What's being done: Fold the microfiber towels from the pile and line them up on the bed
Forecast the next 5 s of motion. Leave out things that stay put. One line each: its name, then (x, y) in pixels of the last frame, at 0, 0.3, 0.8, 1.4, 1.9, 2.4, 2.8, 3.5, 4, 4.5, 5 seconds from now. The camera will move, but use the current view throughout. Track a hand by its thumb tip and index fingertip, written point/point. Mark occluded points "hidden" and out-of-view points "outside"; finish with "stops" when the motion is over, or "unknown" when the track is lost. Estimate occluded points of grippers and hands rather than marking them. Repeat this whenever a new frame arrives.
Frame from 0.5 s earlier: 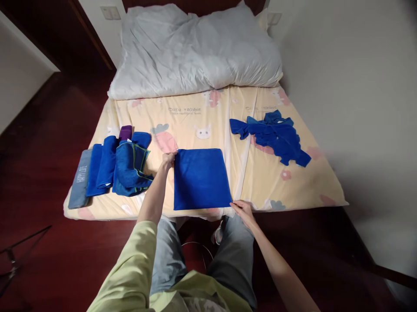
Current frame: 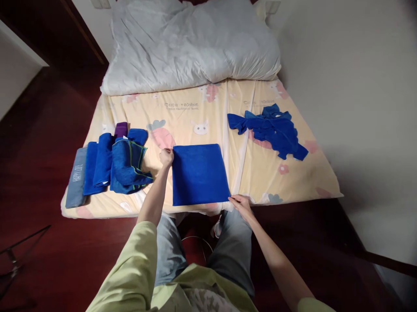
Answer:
left hand: (172, 150)/(171, 152) (174, 192)/(172, 195) (173, 205)/(172, 207) (190, 162)/(187, 153) (190, 154)/(184, 144) (197, 174)/(197, 163) (193, 185)/(190, 173) (189, 203)/(188, 188) (181, 207)/(185, 197) (180, 206)/(182, 193) (177, 198)/(178, 190)

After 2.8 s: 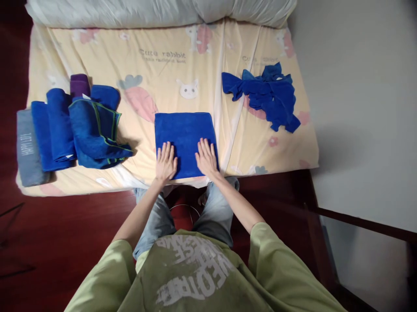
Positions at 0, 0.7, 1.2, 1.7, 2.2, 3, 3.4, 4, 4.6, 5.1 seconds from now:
left hand: (178, 158)/(175, 144) (175, 177)/(173, 161) (166, 181)/(170, 170) (165, 180)/(167, 167) (161, 172)/(162, 164) (158, 166)/(158, 165) (159, 168)/(160, 166) (160, 170)/(160, 166) (163, 169)/(165, 155) (161, 170)/(162, 163)
right hand: (196, 154)/(197, 142) (202, 172)/(202, 158) (216, 174)/(210, 167) (220, 169)/(211, 162) (218, 164)/(213, 160) (217, 157)/(220, 157) (217, 157)/(219, 158) (217, 158)/(220, 157) (215, 162)/(208, 152) (219, 165)/(212, 158)

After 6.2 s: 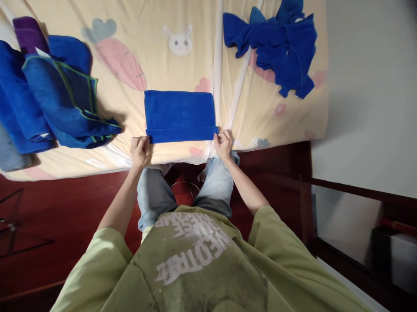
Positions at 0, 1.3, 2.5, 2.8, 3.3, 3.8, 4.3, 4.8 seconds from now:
blue microfiber towel: (180, 116) (180, 116) (179, 124) (179, 124) (179, 123) (179, 125) (180, 133) (180, 134)
right hand: (216, 133)/(216, 140) (216, 137)/(210, 129) (214, 134)/(216, 132) (214, 135)/(210, 129) (211, 140)/(208, 127) (214, 137)/(210, 129) (214, 135)/(215, 131) (214, 136)/(212, 135)

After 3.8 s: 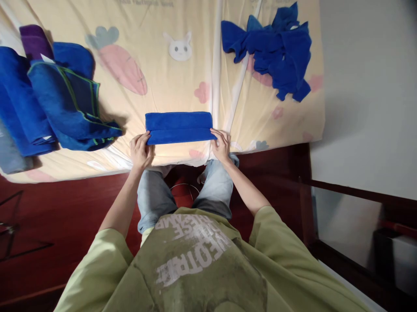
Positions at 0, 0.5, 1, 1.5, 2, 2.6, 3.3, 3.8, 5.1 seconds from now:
blue microfiber towel: (179, 127) (180, 136) (180, 137) (180, 134) (181, 133) (185, 130) (128, 101) (98, 88) (86, 89)
left hand: (153, 145)/(151, 135) (148, 145)/(144, 137) (150, 147)/(148, 141) (156, 147)/(151, 135) (154, 148)/(151, 134) (158, 143)/(159, 132) (137, 138)/(125, 137) (117, 121)/(106, 122) (126, 119)/(124, 122)
right hand: (213, 139)/(209, 132) (213, 137)/(214, 133) (213, 139)/(212, 138) (211, 139)/(210, 133) (211, 142)/(211, 136) (197, 130)/(197, 137) (74, 108)/(93, 99) (12, 81)/(8, 64) (48, 93)/(15, 40)

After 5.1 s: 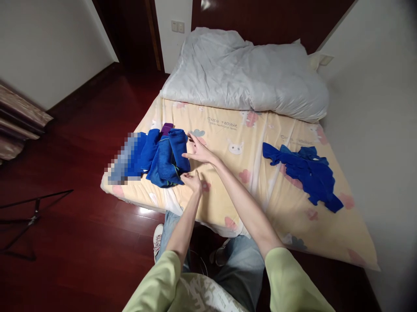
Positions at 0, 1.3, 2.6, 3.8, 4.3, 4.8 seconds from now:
blue microfiber towel with white tag: (314, 179) (314, 179) outside (237, 298) (188, 251) (192, 272)
left hand: (195, 174)/(194, 175) (234, 197)/(231, 198) (255, 233)/(252, 226) (124, 297)/(135, 289) unknown
right hand: (184, 156)/(185, 137) (294, 204)/(290, 201) outside outside outside/(280, 308) outside/(309, 310)

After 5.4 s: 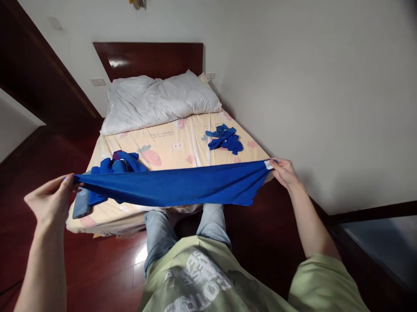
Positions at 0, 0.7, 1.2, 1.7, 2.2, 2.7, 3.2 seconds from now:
blue microfiber towel with white tag: (179, 185) (191, 169) (194, 181) (193, 189) (194, 182) stops
left hand: (76, 175)/(70, 173) (102, 157)/(100, 157) (96, 176)/(93, 176) (127, 158)/(122, 159) (154, 164)/(153, 164) (158, 162)/(156, 160) (150, 166)/(149, 166)
right hand: (269, 161)/(265, 161) (285, 145)/(284, 145) (296, 161)/(295, 161) (276, 147)/(275, 152) (229, 151)/(231, 153) unknown

